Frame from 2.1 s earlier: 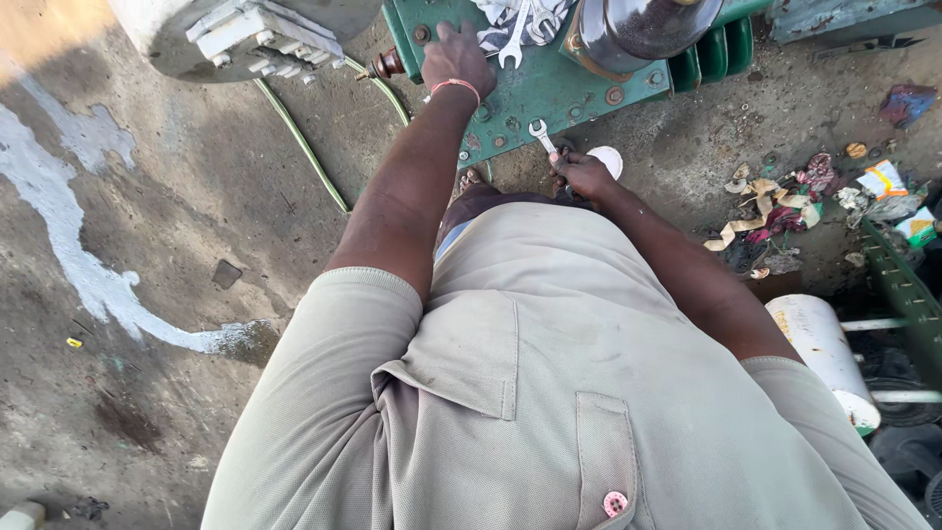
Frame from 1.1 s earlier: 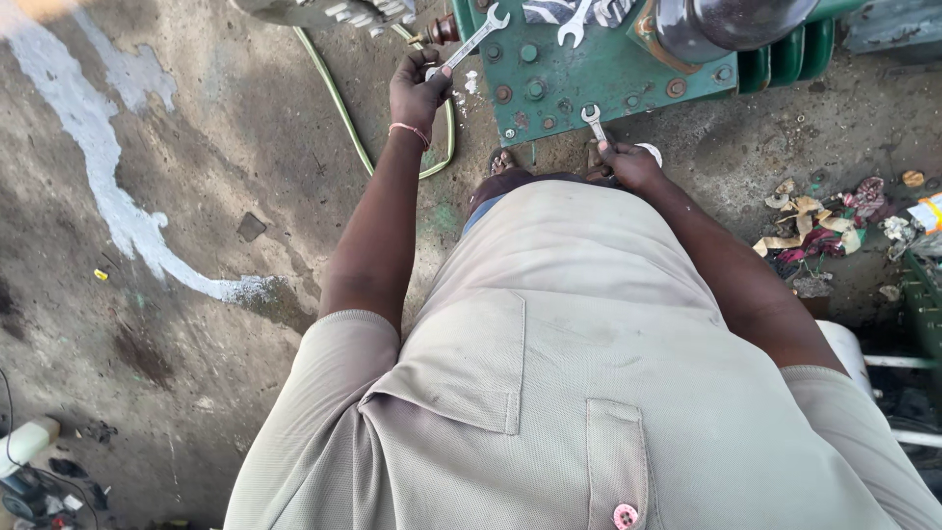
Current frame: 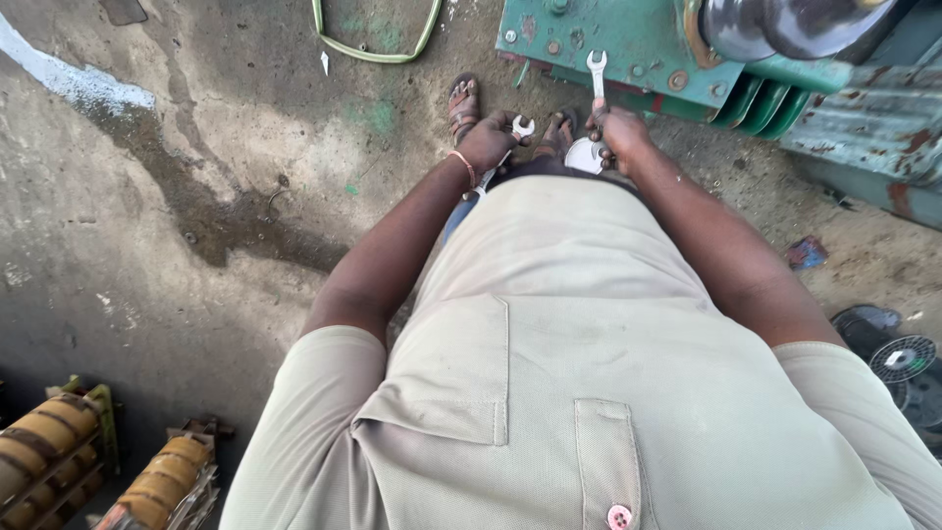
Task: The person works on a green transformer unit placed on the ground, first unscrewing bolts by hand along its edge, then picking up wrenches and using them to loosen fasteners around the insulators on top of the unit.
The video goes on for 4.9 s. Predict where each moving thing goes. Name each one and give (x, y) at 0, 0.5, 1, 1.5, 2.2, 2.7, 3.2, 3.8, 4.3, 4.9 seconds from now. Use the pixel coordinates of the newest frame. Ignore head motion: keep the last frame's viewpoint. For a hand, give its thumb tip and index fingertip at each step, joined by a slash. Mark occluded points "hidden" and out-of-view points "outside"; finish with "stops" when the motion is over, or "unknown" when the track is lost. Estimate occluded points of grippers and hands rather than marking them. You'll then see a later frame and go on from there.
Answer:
small silver open-ended wrench: (599, 97) (603, 90) (606, 87) (607, 89) (610, 89) (605, 89) (605, 92) (604, 92) (607, 93) (579, 103)
large silver open-ended wrench: (500, 158) (560, 101) (561, 100) (567, 102) (575, 106) (568, 114) (567, 114) (569, 101) (573, 103) (563, 112)
left hand: (527, 125)/(536, 113) (583, 44)/(597, 36) (588, 38)/(591, 33) (577, 18)/(587, 37) (600, 37)/(594, 51) (595, 41)/(596, 55) (592, 56)/(596, 69) (589, 52)/(599, 48) (594, 55)/(608, 48) (600, 58)/(616, 64)
right hand: (587, 87)/(579, 120) (594, 79)/(588, 116) (597, 76)/(595, 114) (600, 83)/(597, 117) (601, 87)/(600, 121) (594, 91)/(593, 122) (596, 86)/(595, 122) (596, 88)/(594, 122) (598, 90)/(597, 123) (565, 100)/(560, 115)

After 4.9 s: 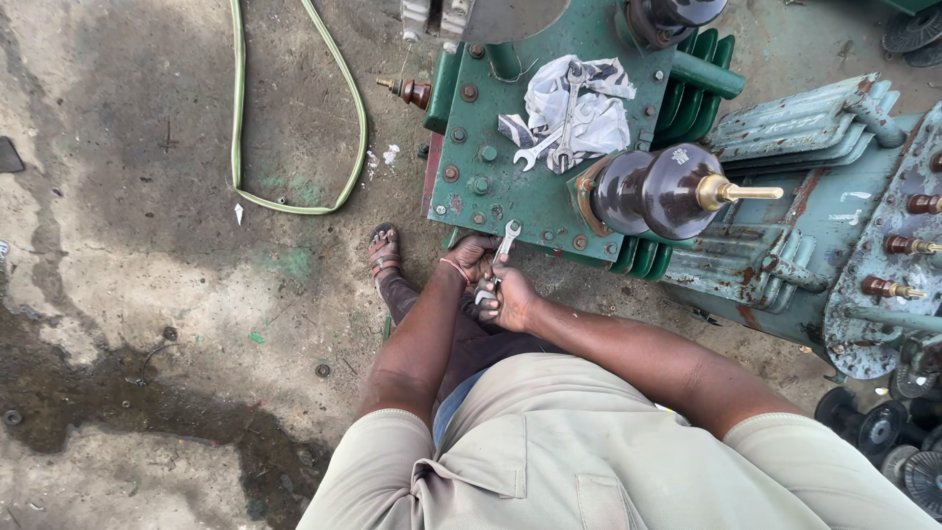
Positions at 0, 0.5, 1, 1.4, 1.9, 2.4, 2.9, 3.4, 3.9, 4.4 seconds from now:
small silver open-ended wrench: (499, 264) (473, 231) (500, 189) (497, 196) (544, 212) (543, 281) (558, 260) (563, 253) (546, 262) (548, 266)
left hand: (512, 231)/(525, 235) (494, 217)/(499, 211) (512, 229)/(521, 226) (509, 234)/(516, 228) stops
right hand: (487, 261)/(484, 273) (456, 200)/(423, 213) (511, 150)/(506, 152) (472, 166)/(489, 135) (544, 206)/(567, 178) (546, 291)/(562, 293) (558, 271)/(567, 272) (564, 263)/(562, 247) (544, 270)/(542, 260) (543, 269)/(542, 271)

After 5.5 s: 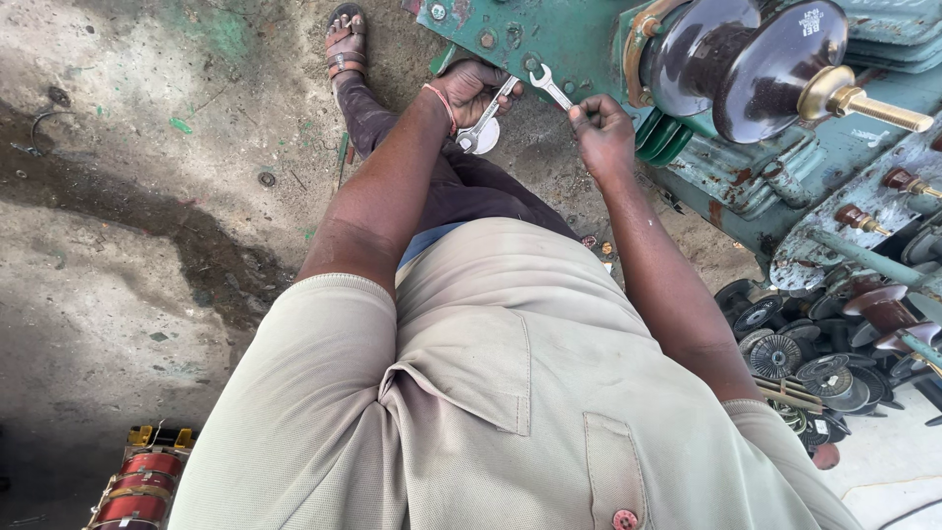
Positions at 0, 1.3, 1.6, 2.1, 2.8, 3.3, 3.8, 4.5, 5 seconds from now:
small silver open-ended wrench: (570, 106) (554, 108) (553, 106) (546, 104) (562, 92) (552, 105) (525, 110) (516, 74) (560, 120)
left hand: (529, 62)/(542, 65) (530, 63)/(543, 66) (532, 62)/(546, 65) (529, 58)/(543, 62) (526, 56)/(538, 53) (528, 59)/(542, 56) (535, 63)/(547, 72) (541, 56)/(556, 60) (502, 18)/(507, 42)
right hand: (566, 102)/(573, 107) (554, 100)/(567, 116) (552, 84)/(566, 116) (546, 80)/(547, 123) (556, 77)/(572, 104) (551, 80)/(565, 115) (530, 96)/(511, 119) (522, 69)/(504, 114) (568, 124)/(557, 151)

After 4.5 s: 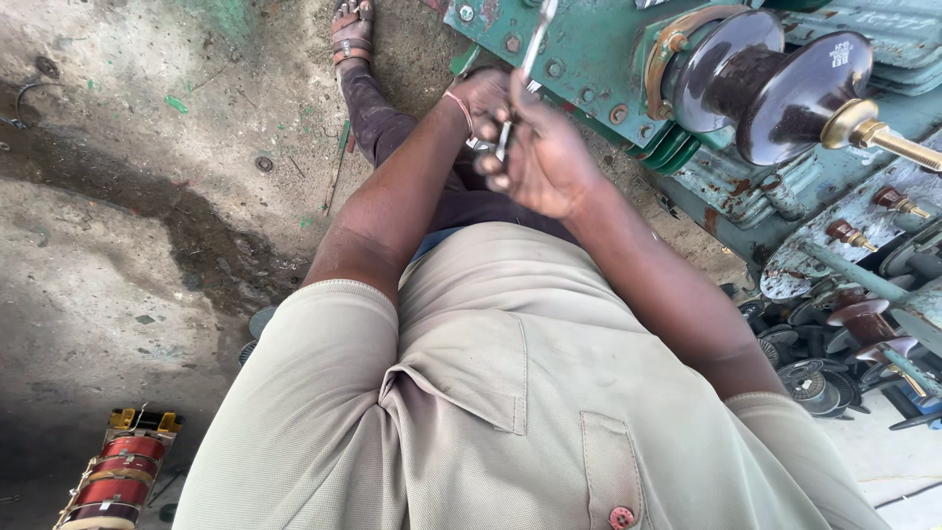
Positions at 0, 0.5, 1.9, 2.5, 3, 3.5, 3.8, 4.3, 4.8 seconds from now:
small silver open-ended wrench: (523, 81) (561, 124) (566, 144) (541, 142) (537, 149) (538, 95) (575, 64) outside outside
large silver open-ended wrench: (493, 125) (490, 104) (422, 38) (394, 22) outside outside (539, 48) outside outside
left hand: (547, 61)/(561, 65) (509, 20)/(513, 44) outside outside outside outside (537, 98)/(534, 42) outside outside
right hand: (529, 77)/(509, 121) (569, 129)/(556, 155) (561, 156)/(568, 154) (536, 158)/(546, 152) (527, 154)/(530, 152) (551, 124)/(566, 95) (586, 98)/(618, 40) (545, 137)/(584, 115) (525, 184)/(526, 187)

